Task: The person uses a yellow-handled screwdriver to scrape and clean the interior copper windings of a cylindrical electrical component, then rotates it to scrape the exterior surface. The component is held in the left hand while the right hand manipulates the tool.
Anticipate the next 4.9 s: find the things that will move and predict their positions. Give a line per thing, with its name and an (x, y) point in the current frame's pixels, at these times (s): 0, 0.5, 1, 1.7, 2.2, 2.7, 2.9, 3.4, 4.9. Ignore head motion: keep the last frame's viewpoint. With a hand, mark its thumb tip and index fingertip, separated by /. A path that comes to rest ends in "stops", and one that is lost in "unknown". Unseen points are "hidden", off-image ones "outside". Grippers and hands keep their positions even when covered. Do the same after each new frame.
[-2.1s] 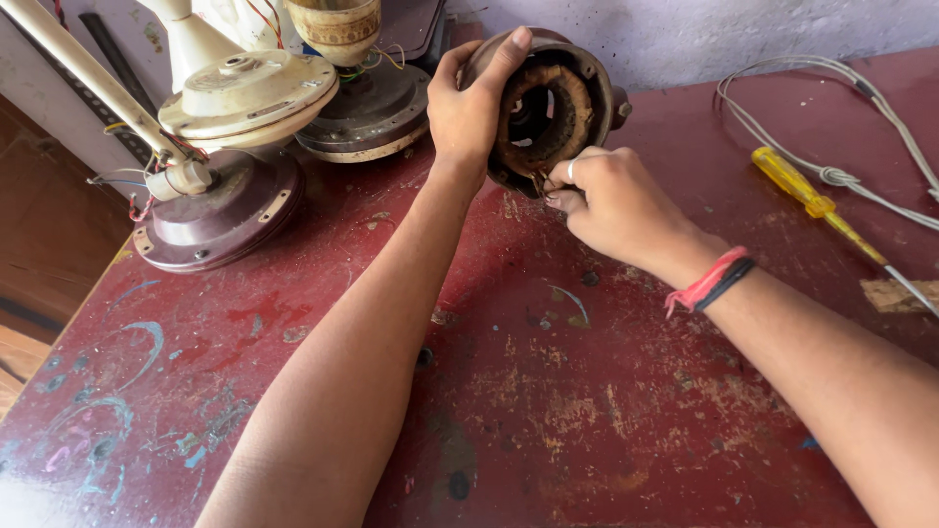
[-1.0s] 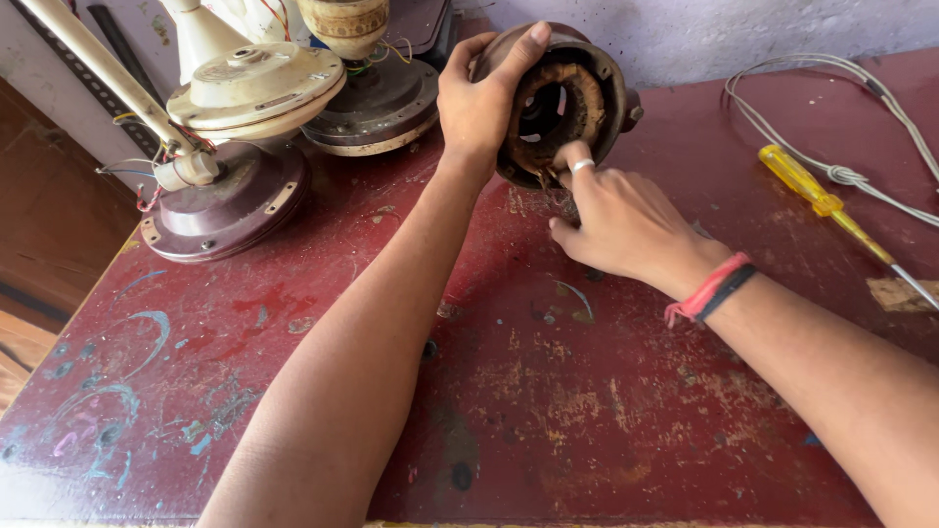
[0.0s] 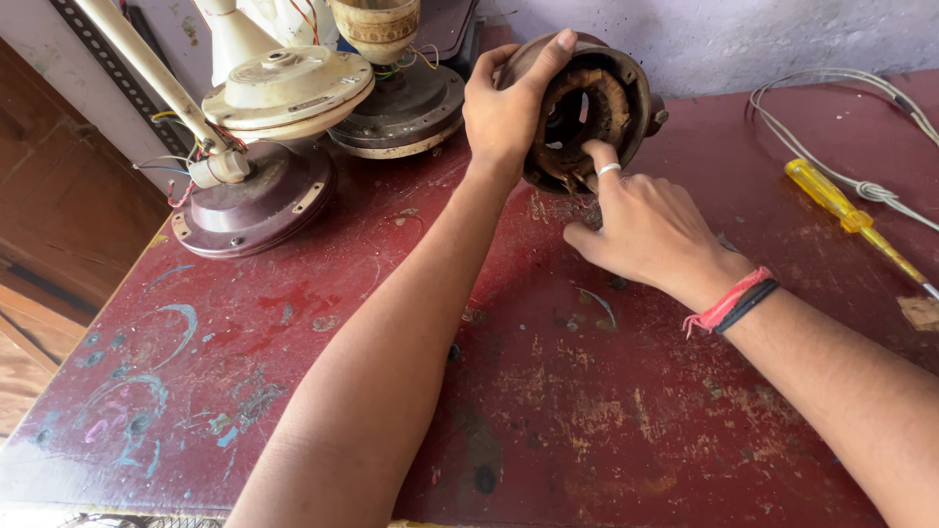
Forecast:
left hand: (564, 45)/(522, 54) (562, 41)/(519, 53) (559, 42)/(514, 59) (530, 40)/(494, 66) (536, 43)/(497, 66) (538, 43)/(499, 65) (542, 43)/(502, 66) (547, 45)/(507, 67) (587, 54)/(532, 55)
right hand: (569, 228)/(594, 139) (576, 237)/(597, 146) (564, 218)/(599, 132) (576, 176)/(560, 158) (577, 177)/(557, 166) (577, 191)/(559, 181) (573, 187)/(554, 181) (573, 189)/(560, 190) (569, 241)/(558, 194)

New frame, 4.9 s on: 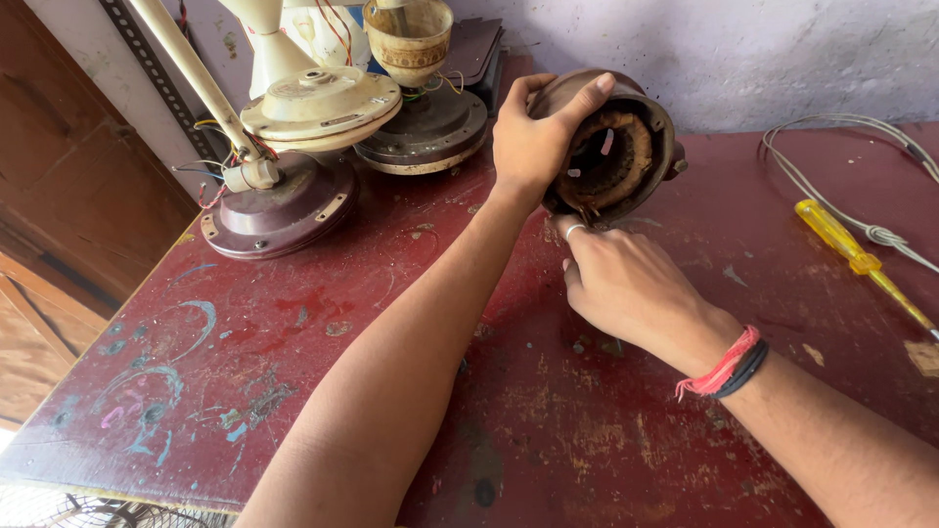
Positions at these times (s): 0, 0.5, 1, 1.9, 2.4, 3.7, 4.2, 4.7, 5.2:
cylindrical motor housing with copper windings: (606, 147) (586, 140) (582, 138) (581, 162) (593, 174) (609, 233) (606, 235) (598, 238) (599, 237)
yellow-handled screwdriver: (876, 276) (876, 276) (876, 276) (876, 276) (876, 276) (848, 117) (730, 27) (735, 37) (732, 47)
folded brown sandpaper piece: hidden hidden hidden (728, 201) (731, 242) stops
left hand: (604, 87)/(551, 85) (560, 74)/(524, 92) (547, 76)/(515, 97) (561, 107)/(550, 94) (580, 110)/(577, 105) (525, 203)/(543, 198) (540, 202)/(542, 202) (524, 199)/(527, 202) (524, 197)/(529, 203)
right hand: (578, 265)/(569, 219) (576, 243)/(575, 198) (587, 216)/(557, 206) (741, 158)/(725, 154) (832, 238)/(864, 225) (892, 114)/(870, 129) (696, 99)/(717, 67) (699, 99)/(720, 75) (690, 101)/(709, 86)

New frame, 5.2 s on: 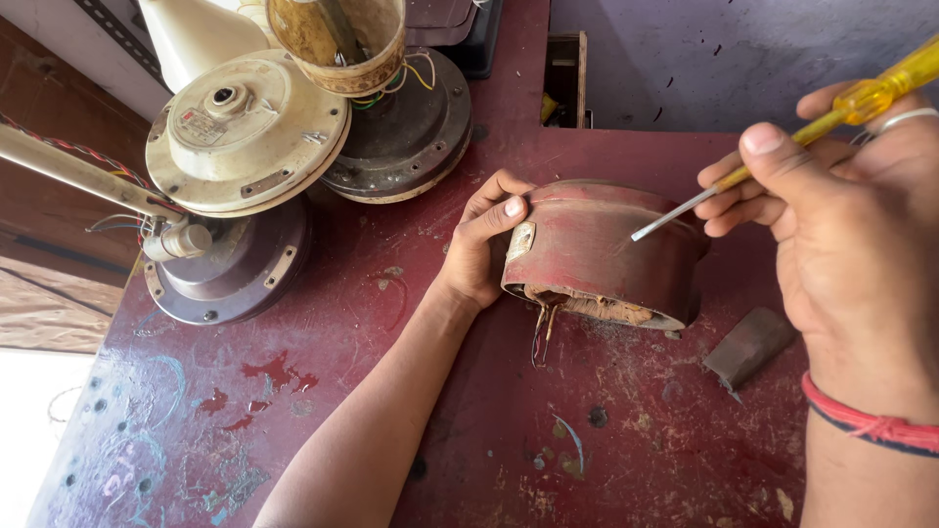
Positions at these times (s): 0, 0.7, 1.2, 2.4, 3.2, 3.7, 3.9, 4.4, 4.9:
yellow-handled screwdriver: (819, 128) (778, 133) (760, 137) (795, 139) (830, 139) (752, 144) (759, 145) (825, 141) (788, 142)
right hand: (747, 131)/(782, 105) (727, 141)/(774, 108) (718, 148)/(757, 112) (716, 144)/(753, 117) (750, 121)/(805, 98) (697, 161)/(742, 136) (702, 162)/(744, 132) (740, 137)/(786, 123) (723, 140)/(772, 119)

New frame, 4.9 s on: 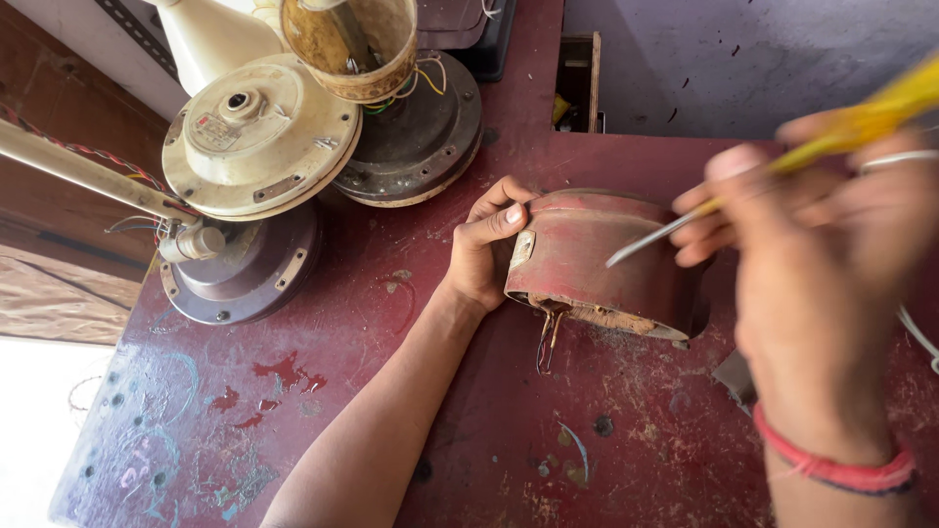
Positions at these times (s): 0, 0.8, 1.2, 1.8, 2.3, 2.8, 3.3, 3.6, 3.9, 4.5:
yellow-handled screwdriver: (807, 153) (751, 160) (827, 148) (809, 149) (742, 151) (795, 149) (797, 148) (754, 155) (783, 145) (794, 143)
right hand: (740, 149)/(791, 129) (708, 181)/(756, 147) (748, 142)/(790, 108) (728, 152)/(785, 122) (695, 177)/(736, 147) (705, 158)/(758, 125) (723, 137)/(777, 111) (708, 169)/(762, 140) (716, 159)/(767, 131) (726, 156)/(786, 130)

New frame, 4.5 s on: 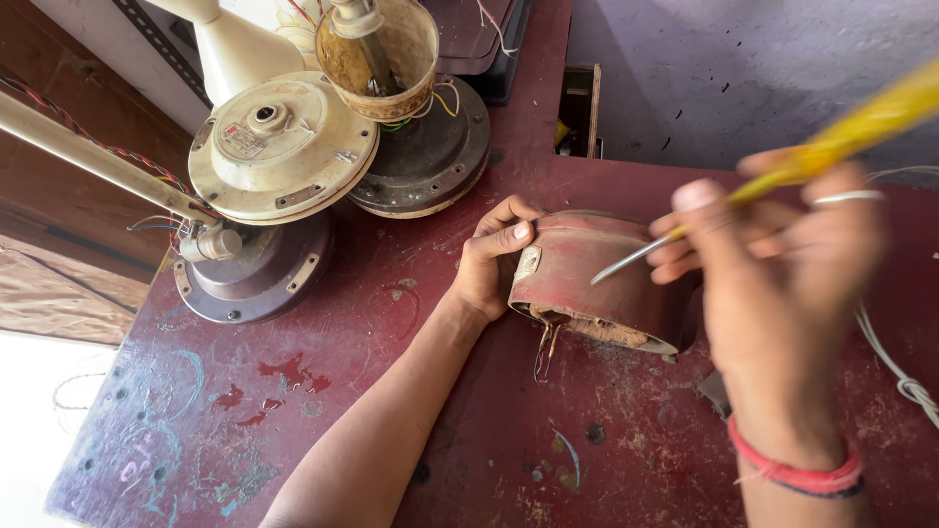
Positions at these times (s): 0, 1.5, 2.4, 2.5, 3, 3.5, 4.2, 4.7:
yellow-handled screwdriver: (775, 177) (695, 220) (821, 194) (805, 185) (818, 154) (773, 151) (742, 153) (777, 149)
right hand: (714, 186)/(768, 166) (609, 270)/(721, 185) (875, 136)/(809, 204) (846, 150)/(796, 182) (716, 192)/(796, 124) (684, 202)/(756, 138) (656, 222)/(700, 161) (670, 209)/(715, 159)

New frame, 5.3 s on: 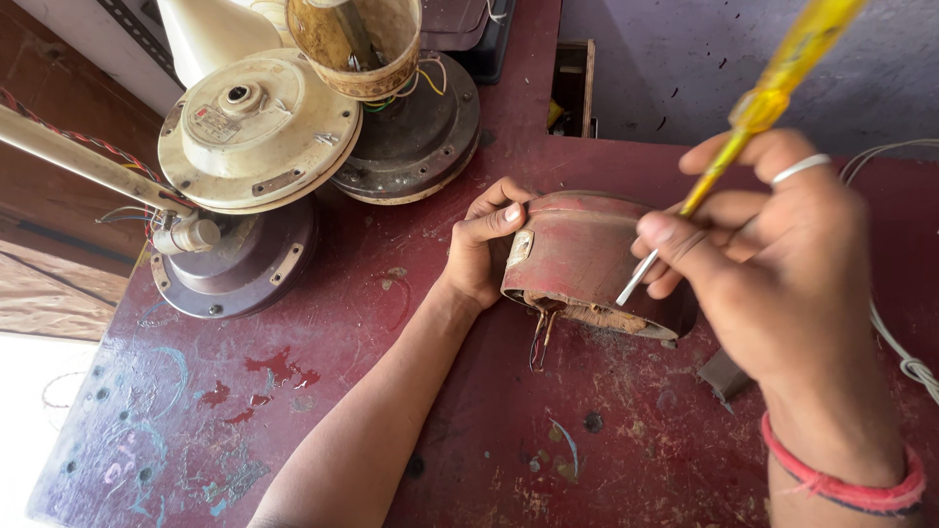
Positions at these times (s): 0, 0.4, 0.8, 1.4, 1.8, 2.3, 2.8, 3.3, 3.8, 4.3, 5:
yellow-handled screwdriver: (741, 138) (759, 134) (742, 141) (767, 126) (762, 128) (733, 132) (742, 129) (769, 126) (784, 117) (739, 128) (789, 113)
right hand: (661, 215)/(697, 162) (661, 213)/(695, 170) (662, 216)/(699, 168) (661, 197)/(705, 151) (672, 192)/(716, 148) (654, 203)/(694, 155) (652, 209)/(686, 159) (661, 199)/(689, 156) (675, 198)/(715, 145) (665, 199)/(699, 152) (676, 199)/(706, 147)

